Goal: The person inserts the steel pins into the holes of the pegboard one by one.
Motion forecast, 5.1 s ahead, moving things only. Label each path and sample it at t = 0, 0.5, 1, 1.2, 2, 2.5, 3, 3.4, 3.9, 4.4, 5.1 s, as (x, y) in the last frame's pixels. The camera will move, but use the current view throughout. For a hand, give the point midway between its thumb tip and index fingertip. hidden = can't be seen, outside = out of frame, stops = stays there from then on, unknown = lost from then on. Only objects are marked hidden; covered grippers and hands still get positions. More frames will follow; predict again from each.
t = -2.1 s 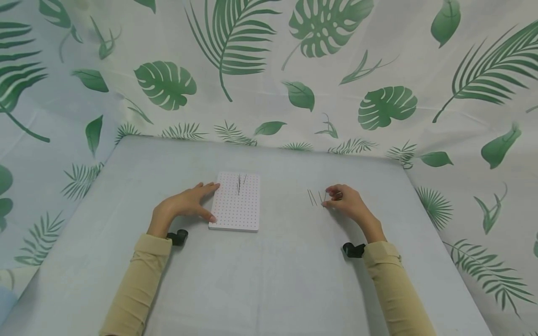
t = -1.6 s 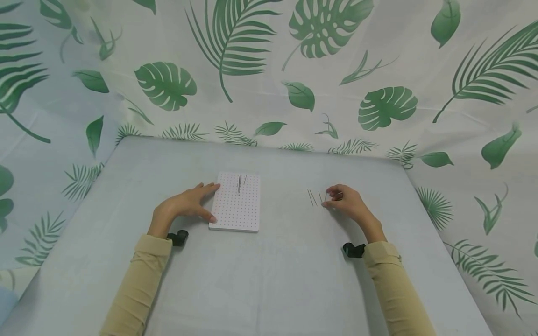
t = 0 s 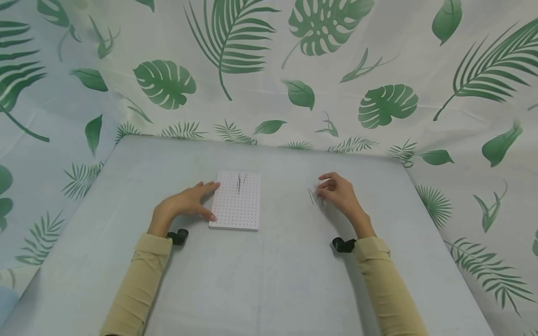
thin steel pin: (318, 190) (308, 187) (298, 187) (293, 186) (274, 184) (261, 182) (251, 180) (245, 181) (244, 181) (243, 182) (239, 180)
right hand: (327, 185) (318, 182) (308, 182) (304, 182) (284, 179) (273, 179) (263, 177) (258, 178) (255, 179) (254, 181) (269, 183)

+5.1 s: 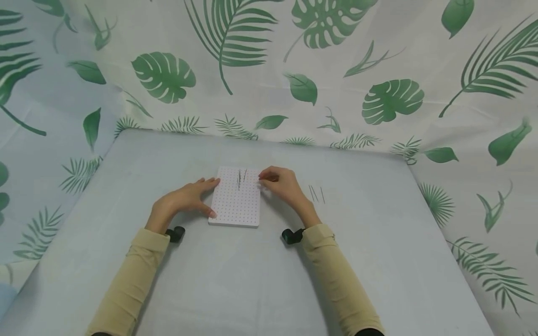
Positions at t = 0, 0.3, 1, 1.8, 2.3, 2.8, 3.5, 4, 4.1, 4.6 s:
right hand: (269, 180) (279, 181) (298, 184) (321, 188) (325, 193) (322, 191) (324, 191) (325, 189) stops

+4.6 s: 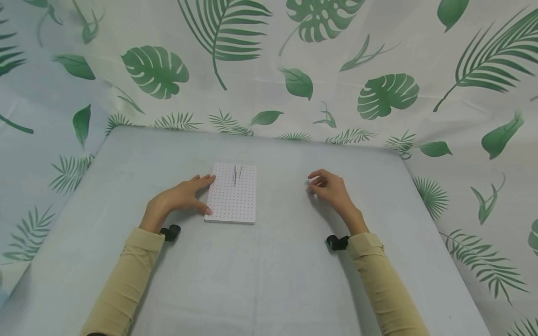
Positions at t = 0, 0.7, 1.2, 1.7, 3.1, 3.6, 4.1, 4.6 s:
thin steel pin: (308, 184) (294, 181) (282, 180) (275, 179) (249, 177) (241, 175) stops
right hand: (318, 183) (302, 179) (292, 177) (284, 176) (261, 174) (254, 174) (252, 175) (250, 178)

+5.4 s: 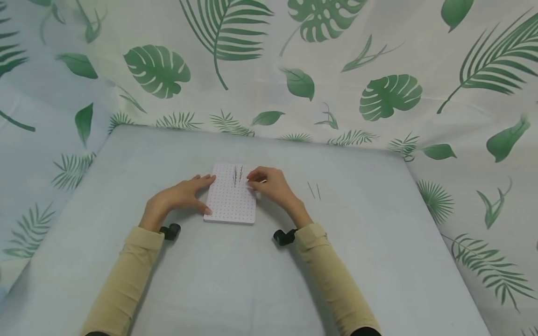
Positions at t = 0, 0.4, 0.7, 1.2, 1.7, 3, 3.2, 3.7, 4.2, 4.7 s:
right hand: (258, 182) (273, 186) (284, 188) (308, 188) (329, 188) (328, 191) (329, 190) (333, 185) (333, 184) (330, 182)

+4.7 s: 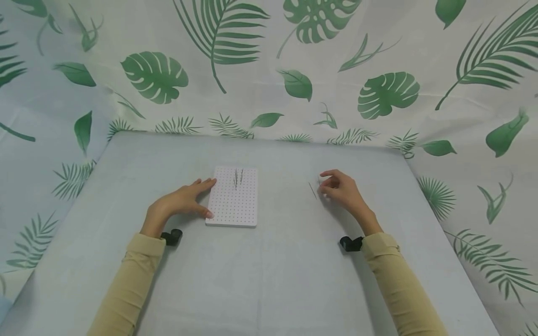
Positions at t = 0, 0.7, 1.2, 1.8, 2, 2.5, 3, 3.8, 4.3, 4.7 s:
thin steel pin: (319, 186) (305, 184) (295, 183) (282, 185) (278, 184) (265, 182) (254, 181) (243, 178) stops
right hand: (330, 182) (314, 180) (304, 180) (293, 182) (290, 182) (277, 181) (266, 180) (254, 182) stops

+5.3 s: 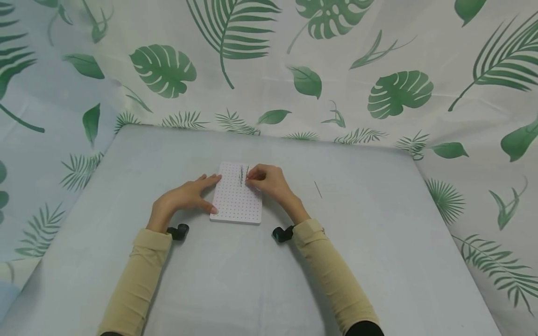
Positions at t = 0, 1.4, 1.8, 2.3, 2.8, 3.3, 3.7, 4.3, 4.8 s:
right hand: (257, 180) (290, 180) (312, 178) (333, 184) (331, 190) (329, 190) (329, 191) (330, 190) (334, 187)

